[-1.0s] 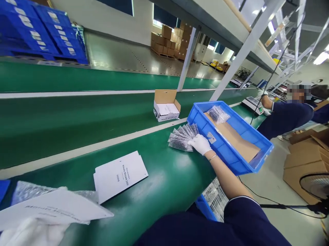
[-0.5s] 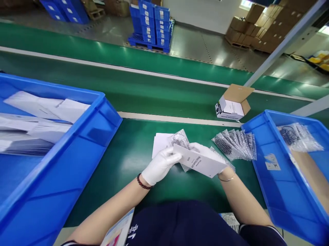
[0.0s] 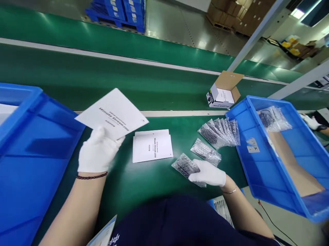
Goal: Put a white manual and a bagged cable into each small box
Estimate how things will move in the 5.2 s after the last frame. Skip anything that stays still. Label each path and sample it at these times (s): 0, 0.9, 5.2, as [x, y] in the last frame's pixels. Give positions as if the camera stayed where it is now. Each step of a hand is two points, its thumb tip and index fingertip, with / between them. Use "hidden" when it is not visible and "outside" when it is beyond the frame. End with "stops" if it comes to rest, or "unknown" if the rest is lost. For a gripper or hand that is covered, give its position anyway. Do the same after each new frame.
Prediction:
white manual: [112, 115] [109, 118] [105, 122]
cable in bubble bag: [180, 143] [203, 143] [178, 126]
left hand: [105, 124]/[106, 117] [104, 128]/[105, 121] [109, 131]/[103, 132]

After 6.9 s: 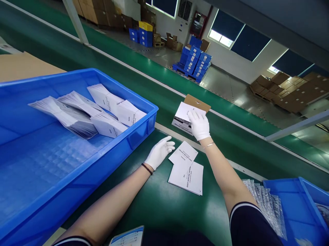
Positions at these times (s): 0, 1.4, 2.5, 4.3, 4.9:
white manual: [188, 113] [327, 167] stops
white manual: [184, 153] hidden [184, 142] [176, 139] [181, 140]
cable in bubble bag: hidden [243, 195] [225, 168] [227, 172] [221, 174]
right hand: [190, 121]/[187, 115] [243, 203]/[255, 207] [227, 169]/[225, 162] [231, 171]/[228, 165] [223, 169]/[221, 163]

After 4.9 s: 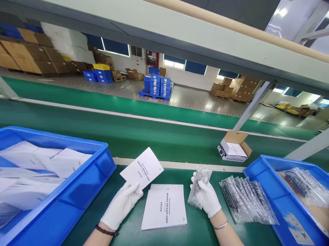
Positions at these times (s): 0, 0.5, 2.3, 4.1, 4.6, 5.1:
white manual: [142, 169] [132, 171] [137, 172] hidden hidden hidden
left hand: [140, 184]/[138, 170] [133, 182]/[131, 172] [137, 186]/[131, 176] unknown
right hand: [199, 180]/[198, 174] [203, 176]/[200, 172] [203, 179]/[200, 181] unknown

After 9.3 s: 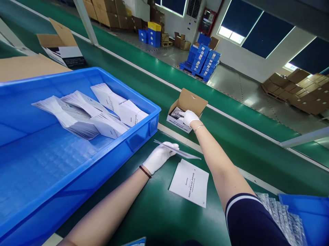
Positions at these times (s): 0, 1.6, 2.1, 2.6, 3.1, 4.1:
white manual: [177, 150] [217, 134] stops
white manual: [190, 183] [202, 162] [175, 142] [176, 143] [177, 139] [180, 141]
cable in bubble bag: hidden [262, 219] [268, 212] [255, 197] [234, 172] [229, 171]
left hand: [173, 146]/[172, 146] [179, 154]/[184, 150] [175, 150]/[175, 143] [173, 148]/[175, 140] [171, 142]/[172, 138] [176, 150]/[176, 142]
right hand: [179, 117]/[179, 113] [209, 181]/[204, 172] [252, 200]/[255, 197] [258, 195]/[260, 201] [233, 171]/[229, 166] [227, 169]/[223, 164]

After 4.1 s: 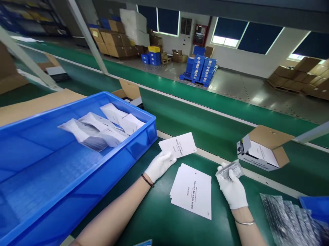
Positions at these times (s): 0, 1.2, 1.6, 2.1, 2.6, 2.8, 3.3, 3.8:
white manual: [178, 146] [179, 148] [179, 147] [180, 149] [179, 161] [181, 166] [183, 159] [174, 140]
cable in bubble bag: [230, 171] [224, 173] [224, 173] [223, 172] [200, 158] [184, 136] [169, 119] [175, 124]
left hand: [173, 154]/[174, 146] [172, 154]/[174, 147] [171, 154]/[174, 147] [172, 155]/[175, 148] [171, 160]/[175, 155] [172, 161]/[176, 157] [171, 157]/[176, 152] [167, 147]/[169, 141]
right hand: [229, 169]/[226, 165] [221, 180]/[209, 177] [221, 181]/[208, 178] [221, 172]/[214, 169] [200, 161]/[200, 153] [186, 138]/[186, 133] [171, 121]/[170, 117] unknown

